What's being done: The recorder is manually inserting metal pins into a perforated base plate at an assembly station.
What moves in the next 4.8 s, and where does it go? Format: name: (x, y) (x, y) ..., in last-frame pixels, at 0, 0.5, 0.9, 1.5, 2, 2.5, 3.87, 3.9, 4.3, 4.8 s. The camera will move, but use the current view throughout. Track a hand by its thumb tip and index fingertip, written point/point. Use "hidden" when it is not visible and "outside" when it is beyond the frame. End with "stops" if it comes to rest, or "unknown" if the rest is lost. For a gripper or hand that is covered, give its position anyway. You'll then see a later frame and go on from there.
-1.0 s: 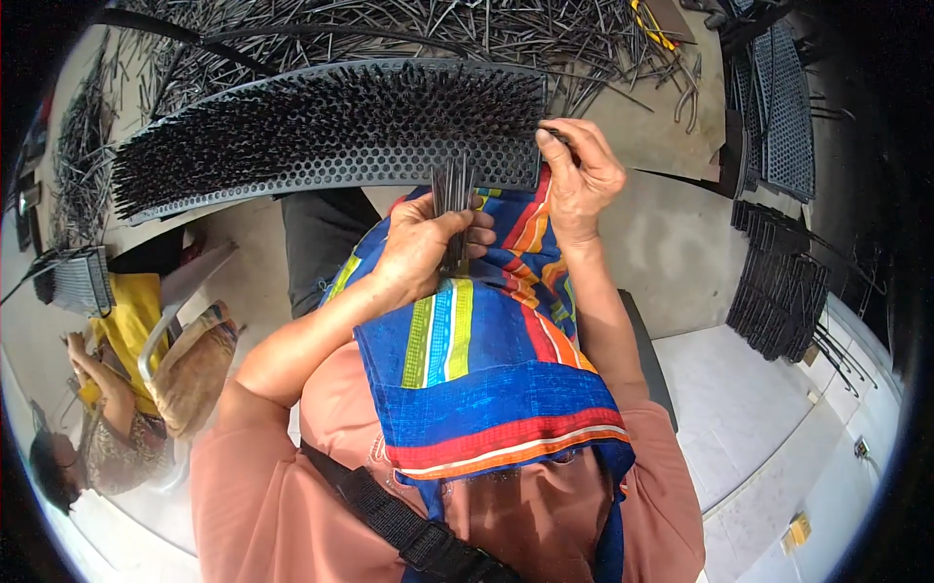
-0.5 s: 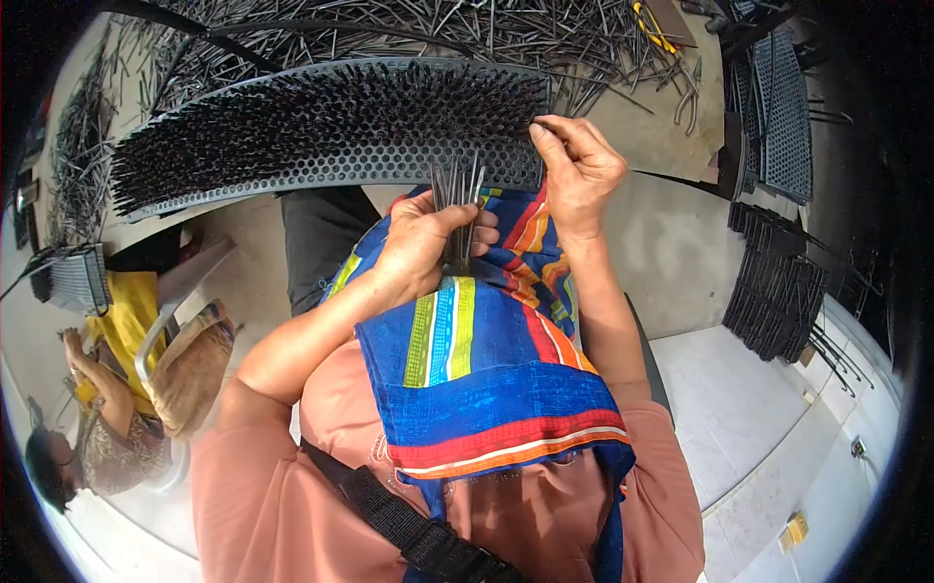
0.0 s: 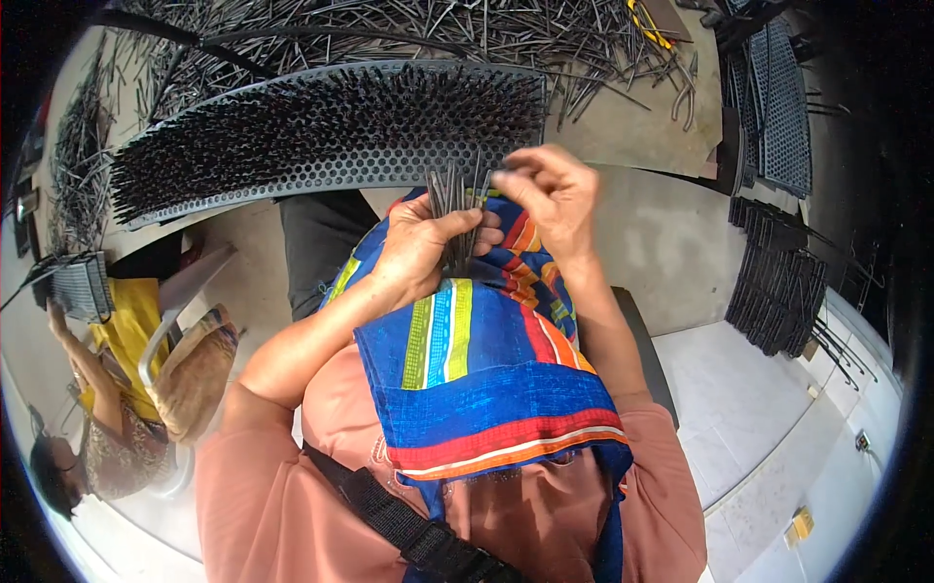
few dark metal pins: hidden hidden hidden hidden (571, 141) (569, 136) (565, 146) (564, 146) (550, 148) (527, 147)
right hand: (507, 173)/(508, 161) (537, 149)/(537, 147) (544, 136)/(548, 129) (499, 181)/(500, 171) (586, 135)/(593, 132) (568, 134)/(574, 129) (575, 144)/(585, 137) (575, 143)/(585, 137) (542, 145)/(550, 137) (534, 155)/(533, 136)

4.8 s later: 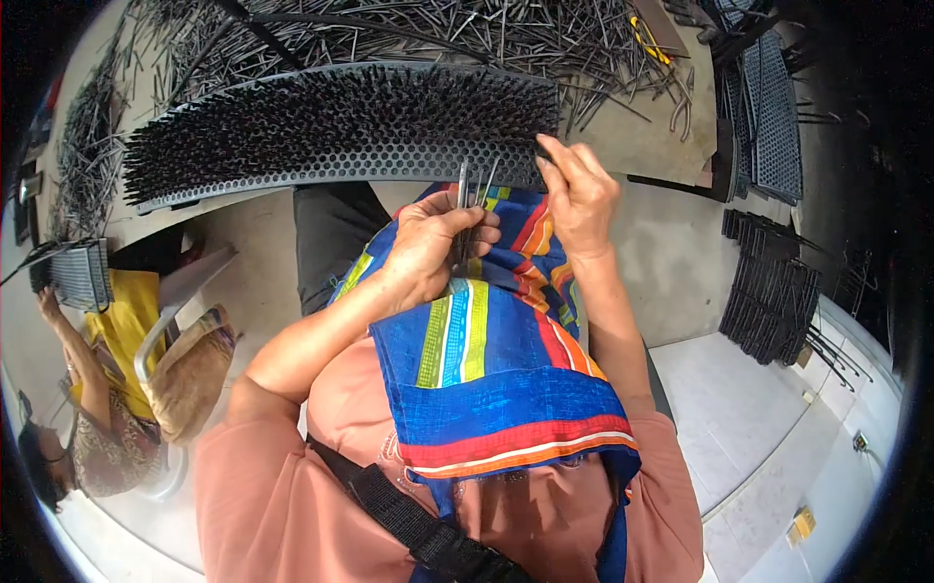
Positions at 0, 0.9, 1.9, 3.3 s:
bundle of dark metal pins: (468, 211) (428, 203) (455, 211) (465, 196)
left hand: (479, 209)/(484, 207) (432, 208)/(445, 207) (458, 216)/(473, 216) (465, 206)/(482, 207)
right hand: (549, 160)/(549, 141) (504, 133)/(510, 126) (454, 189)/(458, 190) (491, 156)/(493, 145)

